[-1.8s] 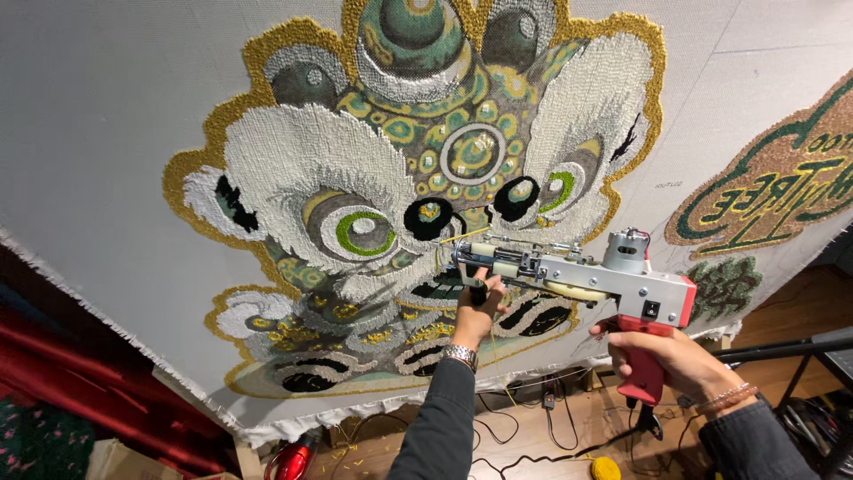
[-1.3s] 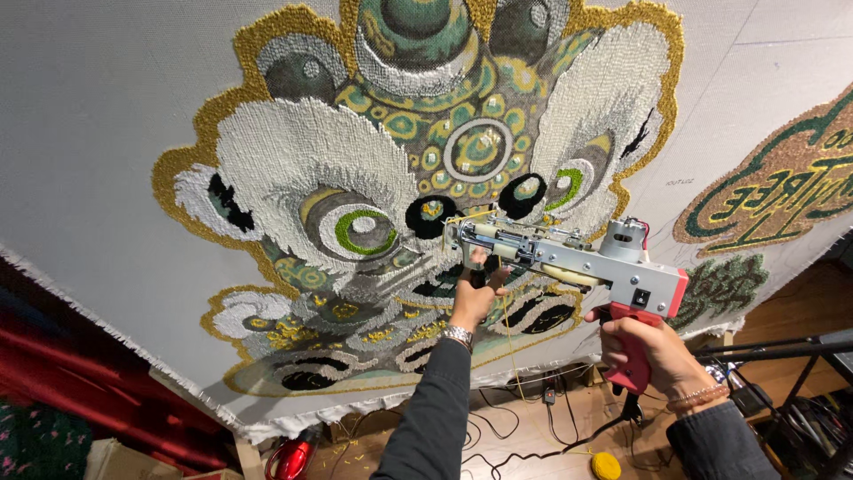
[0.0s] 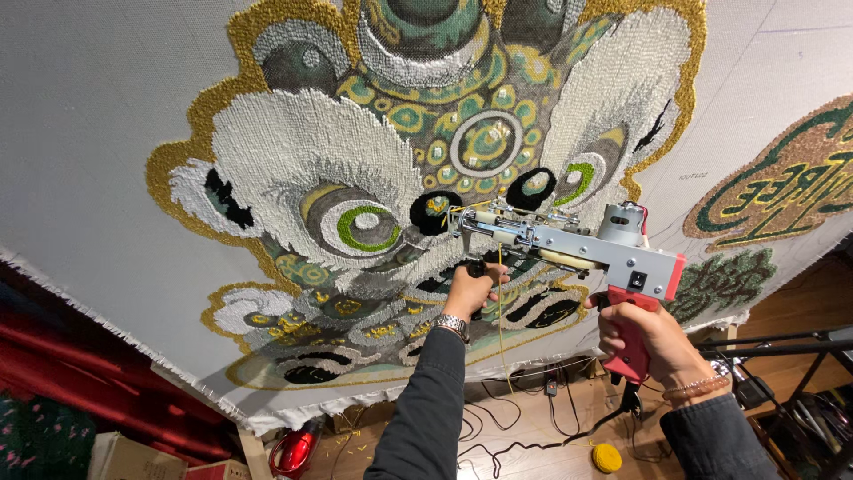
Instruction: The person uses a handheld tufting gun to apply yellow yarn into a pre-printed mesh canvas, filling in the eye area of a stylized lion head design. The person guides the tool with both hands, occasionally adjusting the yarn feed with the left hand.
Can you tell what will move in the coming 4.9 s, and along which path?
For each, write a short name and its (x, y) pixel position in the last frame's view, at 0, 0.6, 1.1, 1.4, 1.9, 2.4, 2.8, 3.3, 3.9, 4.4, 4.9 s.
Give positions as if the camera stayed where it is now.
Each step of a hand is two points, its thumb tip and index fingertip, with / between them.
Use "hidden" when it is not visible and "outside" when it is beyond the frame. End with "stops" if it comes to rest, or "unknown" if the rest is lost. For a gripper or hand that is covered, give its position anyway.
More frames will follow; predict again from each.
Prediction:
tufting gun with red handle: (586, 249) (581, 244) (564, 234) (533, 224) (527, 235) stops
yellow yarn strand: (501, 320) (495, 319) (491, 316) (481, 307) (486, 290) (481, 284) (489, 283) (472, 288) (491, 284) (526, 292) (470, 280)
left hand: (502, 266)/(505, 270) (492, 269)/(497, 275) (490, 253)/(488, 256) (474, 239)/(471, 243) (454, 230)/(452, 240) (442, 229)/(457, 236) (449, 238)/(447, 243) (445, 235)/(452, 237) (444, 238)/(454, 236) (440, 233)/(452, 227) (449, 229)/(448, 240)
right hand: (608, 311)/(589, 308) (601, 306)/(580, 302) (580, 292)/(576, 290) (568, 270)/(569, 235) (573, 269)/(578, 238) (574, 272)/(571, 234) (579, 274)/(573, 242) (573, 281)/(581, 271) (572, 282)/(578, 270) (568, 283)/(575, 271) (568, 288)/(573, 272)

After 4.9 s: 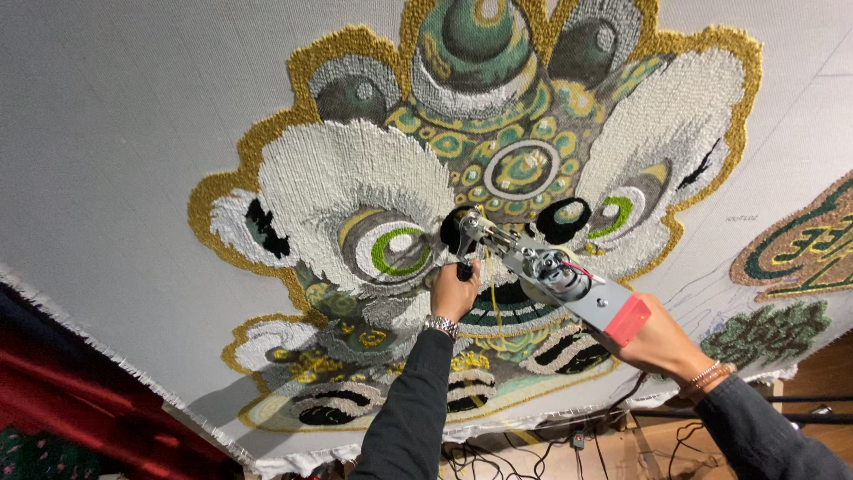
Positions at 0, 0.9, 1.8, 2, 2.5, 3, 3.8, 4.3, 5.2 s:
tufting gun with red handle: (557, 277) (632, 283) (626, 314) (622, 322) (619, 329) (665, 296) (568, 301) (554, 314) (684, 333)
yellow yarn strand: (497, 317) (522, 340) (519, 374) (509, 389) (529, 401) (590, 368) (655, 347) (712, 330) (576, 395)
left hand: (476, 265)/(474, 275) (534, 282)/(537, 288) (517, 330)/(527, 311) (520, 326)/(525, 319) (527, 339)/(529, 343) (546, 293)/(553, 305) (504, 317)/(503, 324) (490, 324)/(484, 330) (576, 340)/(566, 358)
right hand: (600, 330)/(605, 315) (669, 348)/(639, 326) (654, 365)/(644, 367) (645, 366)/(645, 369) (711, 372)/(651, 363) (685, 449)/(688, 431) unknown

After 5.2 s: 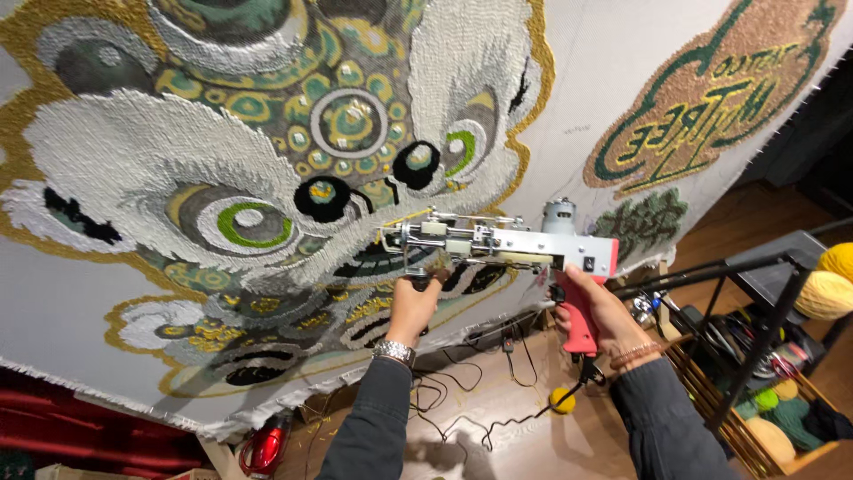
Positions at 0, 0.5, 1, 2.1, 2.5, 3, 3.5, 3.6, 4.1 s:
tufting gun with red handle: (533, 247) (535, 237) (541, 231) (525, 222) (496, 222) (485, 218) (484, 218) (486, 218) (513, 223)
yellow yarn strand: (446, 327) (440, 313) (441, 300) (432, 292) (431, 287) (415, 280) (415, 275) (417, 272) (445, 274)
left hand: (444, 275)/(438, 294) (446, 267)/(443, 282) (454, 235)/(447, 247) (449, 226)/(444, 236) (439, 209)/(438, 215) (424, 202)/(410, 221) (421, 199)/(409, 213) (421, 199)/(409, 214) (450, 212)/(444, 199)
right hand: (570, 269)/(556, 285) (576, 266)/(562, 276) (563, 265)/(559, 276) (537, 255)/(535, 267) (494, 266)/(508, 251) (479, 264)/(486, 270) (476, 263)/(481, 268) (477, 261)/(482, 267) (521, 265)/(520, 272)

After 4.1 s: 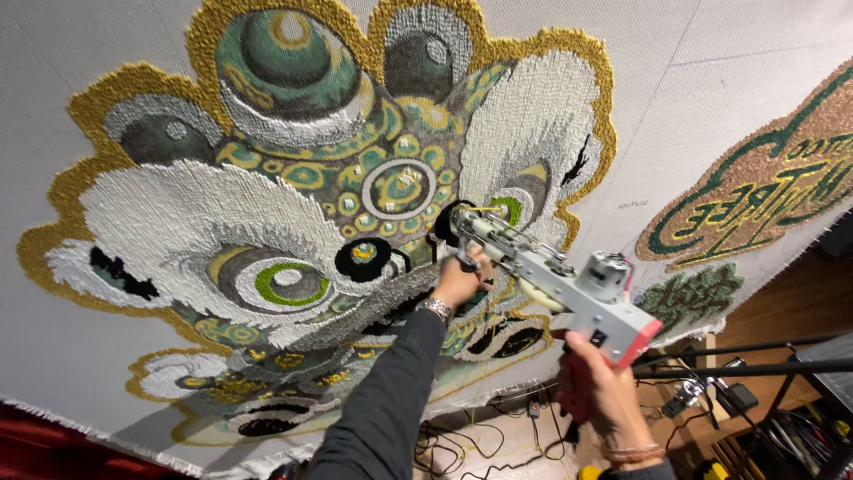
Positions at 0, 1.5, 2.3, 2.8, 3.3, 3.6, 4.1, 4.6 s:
tufting gun with red handle: (562, 288) (585, 297) (544, 272) (542, 279) (547, 283) (567, 285) (601, 297) (590, 302)
yellow yarn strand: (488, 333) (489, 362) (471, 336) (469, 332) (469, 335) (470, 339) (501, 351) (490, 358)
left hand: (493, 267)/(487, 252) (503, 292)/(499, 295) (478, 254)/(475, 258) (474, 254)/(472, 260) (479, 250)/(473, 260) (493, 263)/(490, 251) (514, 279)/(513, 277) (507, 291)/(506, 289)
right hand: (575, 339)/(572, 345) (608, 342)/(579, 347) (545, 321)/(549, 335) (541, 324)/(544, 333) (548, 326)/(550, 340) (580, 333)/(568, 337) (631, 350)/(595, 347) (613, 351)/(580, 352)

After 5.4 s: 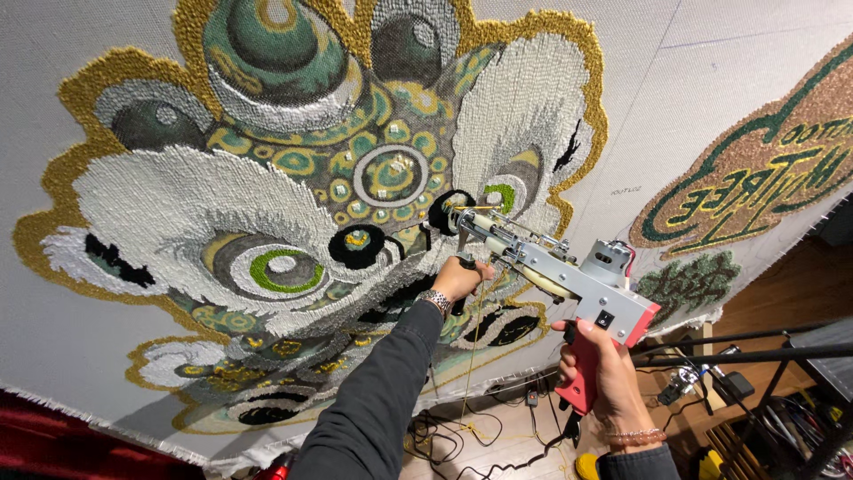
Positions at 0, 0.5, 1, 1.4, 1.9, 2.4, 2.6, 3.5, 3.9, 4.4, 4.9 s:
tufting gun with red handle: (566, 277) (547, 265) (543, 266) (542, 270) (518, 271) (524, 275) (525, 273) (592, 284) (582, 290) (572, 279) (549, 263)
yellow yarn strand: (475, 340) (466, 330) (460, 321) (462, 323) (457, 327) (463, 325) (466, 323) (493, 341) (489, 345) (479, 341) (471, 330)
left hand: (493, 271)/(486, 277) (484, 257)/(479, 258) (476, 245)/(476, 249) (477, 247)/(476, 256) (461, 246)/(450, 259) (464, 242)/(448, 260) (464, 241)/(449, 257) (510, 265)/(509, 265) (508, 277)/(506, 278) (499, 276)/(495, 280) (489, 255)/(487, 260)
right hand: (585, 324)/(572, 324) (553, 313)/(551, 321) (544, 312)/(535, 322) (544, 321)/(547, 329) (514, 332)/(530, 312) (521, 329)/(527, 341) (522, 327)/(527, 339) (620, 342)/(598, 333) (608, 342)/(582, 337) (596, 331)/(567, 333) (560, 316)/(546, 315)

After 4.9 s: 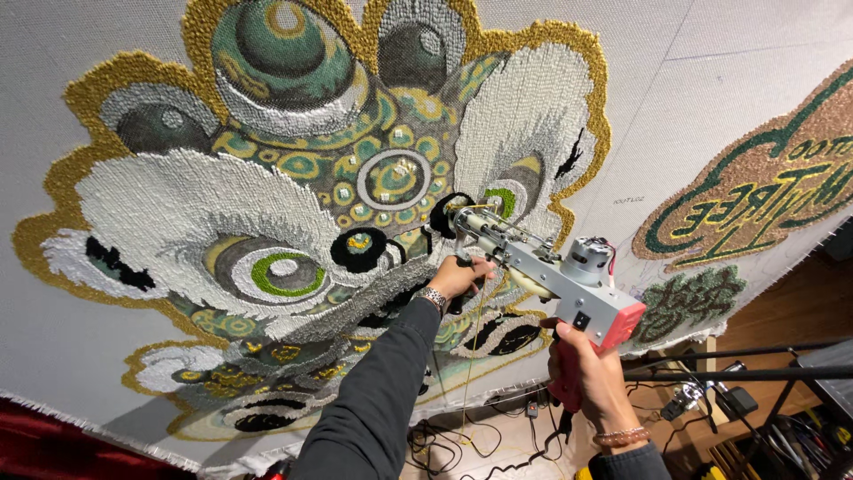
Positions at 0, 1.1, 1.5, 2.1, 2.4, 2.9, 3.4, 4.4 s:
tufting gun with red handle: (552, 275) (546, 276) (547, 281) (594, 299) (596, 302) (583, 297) stops
yellow yarn strand: (472, 340) (468, 331) (469, 334) (486, 345) (484, 353) stops
left hand: (491, 264)/(489, 269) (481, 253)/(481, 256) (481, 255)/(478, 256) (509, 278)/(509, 279) (515, 285)/(512, 281) (507, 288)/(499, 292) stops
right hand: (563, 328)/(549, 328) (550, 326)/(549, 334) (550, 326)/(547, 334) (618, 354)/(590, 347) (621, 357)/(586, 351) (608, 351)/(574, 347) stops

